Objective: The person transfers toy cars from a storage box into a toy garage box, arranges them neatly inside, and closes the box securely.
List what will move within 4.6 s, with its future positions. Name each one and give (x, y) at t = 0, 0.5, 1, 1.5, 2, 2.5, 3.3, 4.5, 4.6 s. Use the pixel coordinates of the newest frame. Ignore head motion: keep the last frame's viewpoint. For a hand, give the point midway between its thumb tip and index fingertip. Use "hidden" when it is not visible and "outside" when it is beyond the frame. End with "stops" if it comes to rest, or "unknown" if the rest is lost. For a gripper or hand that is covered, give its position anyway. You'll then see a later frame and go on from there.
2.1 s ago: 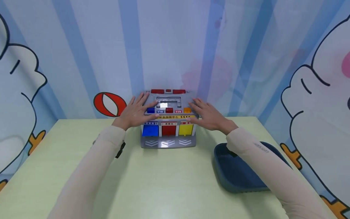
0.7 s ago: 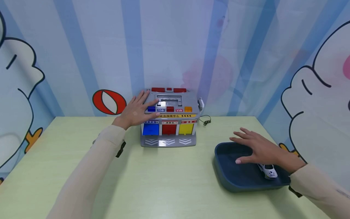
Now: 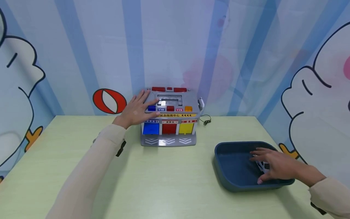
white toy police car: (263, 166) (264, 166) (264, 167) (262, 166) (260, 166) (258, 161) (240, 149) (182, 147) (178, 149)
right hand: (246, 166) (253, 169) (252, 165) (248, 166) (246, 167) (245, 163) (228, 152) (176, 151) (174, 152)

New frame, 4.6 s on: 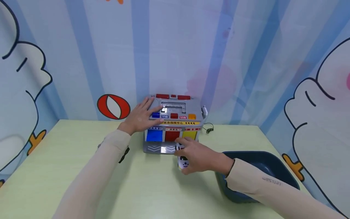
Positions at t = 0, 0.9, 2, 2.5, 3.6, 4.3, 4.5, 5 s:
white toy police car: (182, 157) (162, 162) (152, 155) (153, 147) stops
right hand: (177, 160) (159, 163) (149, 159) (151, 150) (151, 148) (154, 150) (154, 153) (156, 155)

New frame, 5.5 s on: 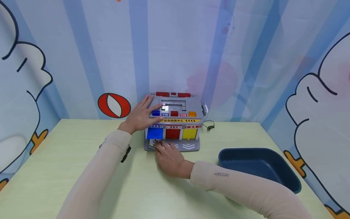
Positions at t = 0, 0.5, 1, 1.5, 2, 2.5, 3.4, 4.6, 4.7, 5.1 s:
right hand: (157, 151) (157, 152) (155, 150) (154, 147) (152, 146) (152, 155) (150, 146) (150, 150) (150, 151) unknown

